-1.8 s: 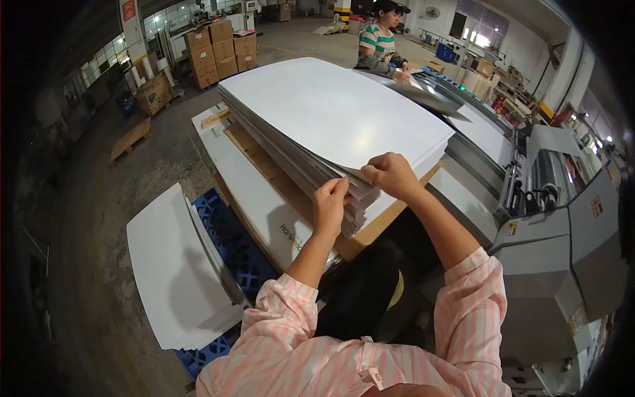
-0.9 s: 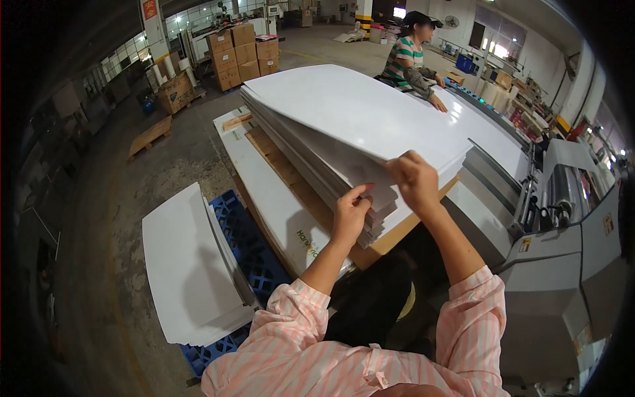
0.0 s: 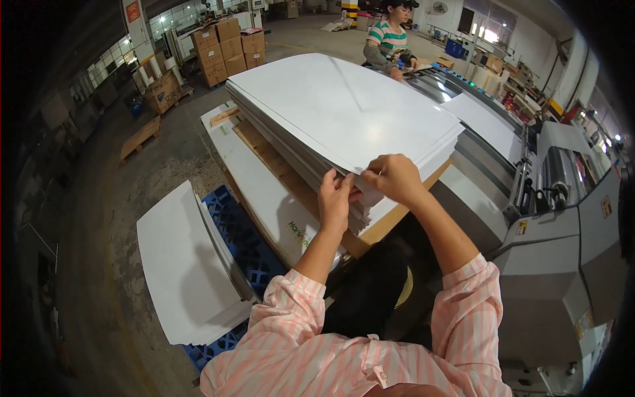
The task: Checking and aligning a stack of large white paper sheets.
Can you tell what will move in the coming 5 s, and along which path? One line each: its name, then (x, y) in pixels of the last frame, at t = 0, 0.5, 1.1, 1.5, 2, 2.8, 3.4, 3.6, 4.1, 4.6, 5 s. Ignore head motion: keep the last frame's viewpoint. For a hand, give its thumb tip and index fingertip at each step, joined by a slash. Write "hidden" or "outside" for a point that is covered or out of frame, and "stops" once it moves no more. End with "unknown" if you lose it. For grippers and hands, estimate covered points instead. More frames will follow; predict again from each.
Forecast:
bunch of large white paper sheets: (339, 107) (338, 95) (338, 105) (335, 104) (335, 114) (340, 109) (402, 115) (391, 110) (395, 113) (387, 116) (388, 117)
left hand: (351, 174)/(339, 167) (356, 180)/(361, 183) (354, 178)/(358, 171) (358, 184)/(362, 176) (335, 176)/(332, 168) (349, 174)/(357, 179) (331, 175)/(335, 176) (334, 172)/(337, 172) (340, 170)/(343, 163) (333, 174)/(336, 163) (335, 169)/(323, 155)
right hand: (368, 175)/(372, 173) (383, 141)/(390, 146) (372, 177)/(373, 172) (380, 171)/(379, 169) (366, 187)/(372, 184) (365, 172)/(367, 178) (360, 138)/(369, 145) (354, 161)/(365, 161) (354, 165)/(368, 165) (358, 177)/(365, 174) (352, 182)/(358, 180)

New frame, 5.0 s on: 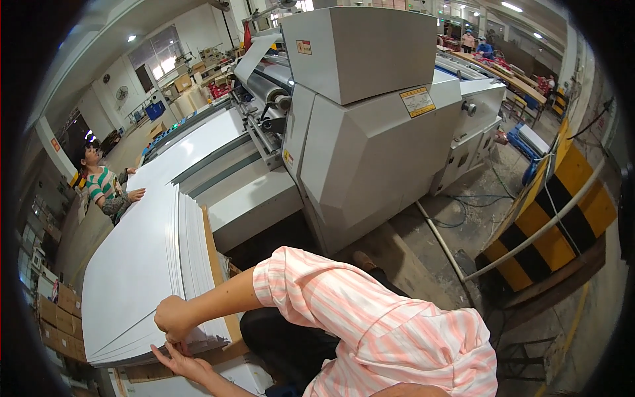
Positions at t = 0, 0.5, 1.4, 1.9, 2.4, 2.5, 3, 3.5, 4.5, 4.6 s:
bunch of large white paper sheets: (133, 278) (132, 277) (128, 282) (106, 305) (119, 311) (120, 311) (115, 308) (104, 311) (112, 327) (117, 322)
left hand: (164, 344)/(153, 344) (162, 344)/(162, 340) (172, 344)/(171, 338) (178, 334)/(178, 326) (170, 349)/(166, 340) (170, 344)/(168, 336) (170, 336)/(164, 340) (177, 332)/(185, 331) (184, 329)/(170, 326) (183, 330)/(167, 332)
right hand: (175, 338)/(177, 330) (168, 334)/(166, 326) (170, 340)/(173, 328) (149, 314)/(150, 309) (176, 331)/(179, 323) (178, 332)/(179, 323) (168, 326)/(169, 318) (146, 299)/(147, 297) (158, 313)/(158, 311) (164, 316)/(164, 314)

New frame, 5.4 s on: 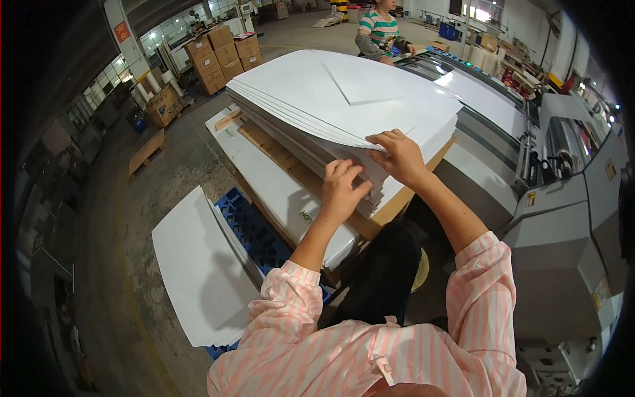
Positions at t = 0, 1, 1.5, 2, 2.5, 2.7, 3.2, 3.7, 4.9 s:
left hand: (366, 183)/(361, 167) (344, 162)/(340, 154) (352, 162)/(351, 153) (360, 160)/(367, 165) (367, 169)/(368, 174) (366, 167)/(367, 172) (356, 164)/(356, 153) (362, 165)/(356, 150) (367, 165)/(370, 170)
right hand: (371, 151)/(371, 143) (374, 153)/(374, 152) (367, 150)/(375, 151) (367, 139)/(365, 131) (371, 147)/(371, 145) (371, 153)/(371, 151) (373, 161)/(367, 148) (377, 149)/(374, 143) (377, 151)/(374, 148)

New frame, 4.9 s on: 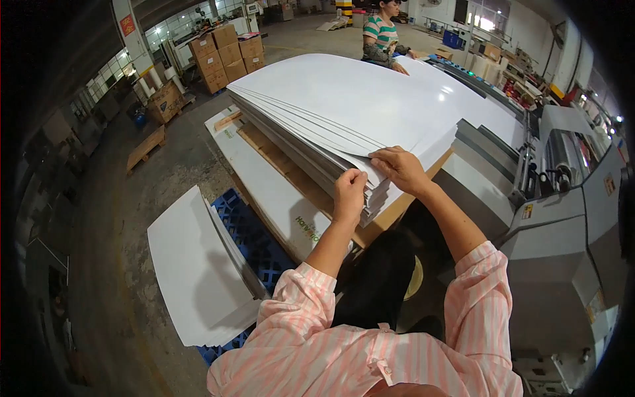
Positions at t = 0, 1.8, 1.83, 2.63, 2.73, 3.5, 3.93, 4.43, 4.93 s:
bunch of large white paper sheets: (337, 105) (337, 102) (338, 101) (338, 108) (338, 108) (376, 95) stops
left hand: (366, 174)/(368, 179) (354, 171)/(342, 164) (353, 170)/(341, 164) (365, 176)/(369, 180) (357, 172)/(362, 168) (342, 160)/(343, 159) (332, 154)/(331, 158) (338, 176)/(340, 178) (343, 234)/(344, 231)
right hand: (376, 161)/(373, 157) (381, 157)/(381, 149) (383, 158)/(382, 149) (371, 174)/(368, 163) (369, 176)/(366, 160) (412, 236)/(412, 224) (446, 288)/(438, 289) (433, 295)/(427, 291) (431, 297)/(426, 293)

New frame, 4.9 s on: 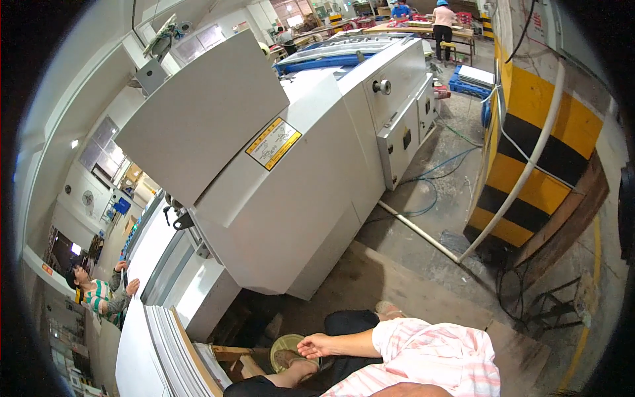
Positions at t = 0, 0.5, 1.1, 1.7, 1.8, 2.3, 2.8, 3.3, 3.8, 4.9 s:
left hand: outside (310, 375)/(309, 375) (316, 370)/(315, 369) (311, 369)/(311, 368) (314, 370)/(313, 369) (317, 370)/(316, 369) (314, 370)/(314, 369) (314, 369)/(313, 369) (314, 372)/(313, 371) (316, 367)/(315, 366)

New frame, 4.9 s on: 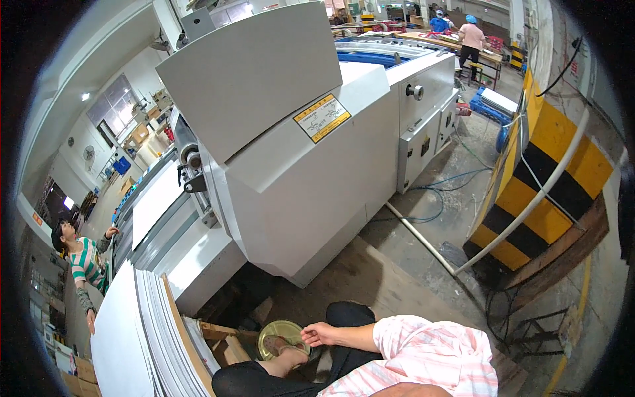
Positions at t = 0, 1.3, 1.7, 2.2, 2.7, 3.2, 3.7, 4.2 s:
left hand: (303, 358)/(301, 357) (300, 361)/(300, 361) (300, 362)/(300, 361) (300, 358)/(298, 359) (302, 358)/(301, 357) (271, 355)/(271, 351) (158, 390)/(157, 387) outside

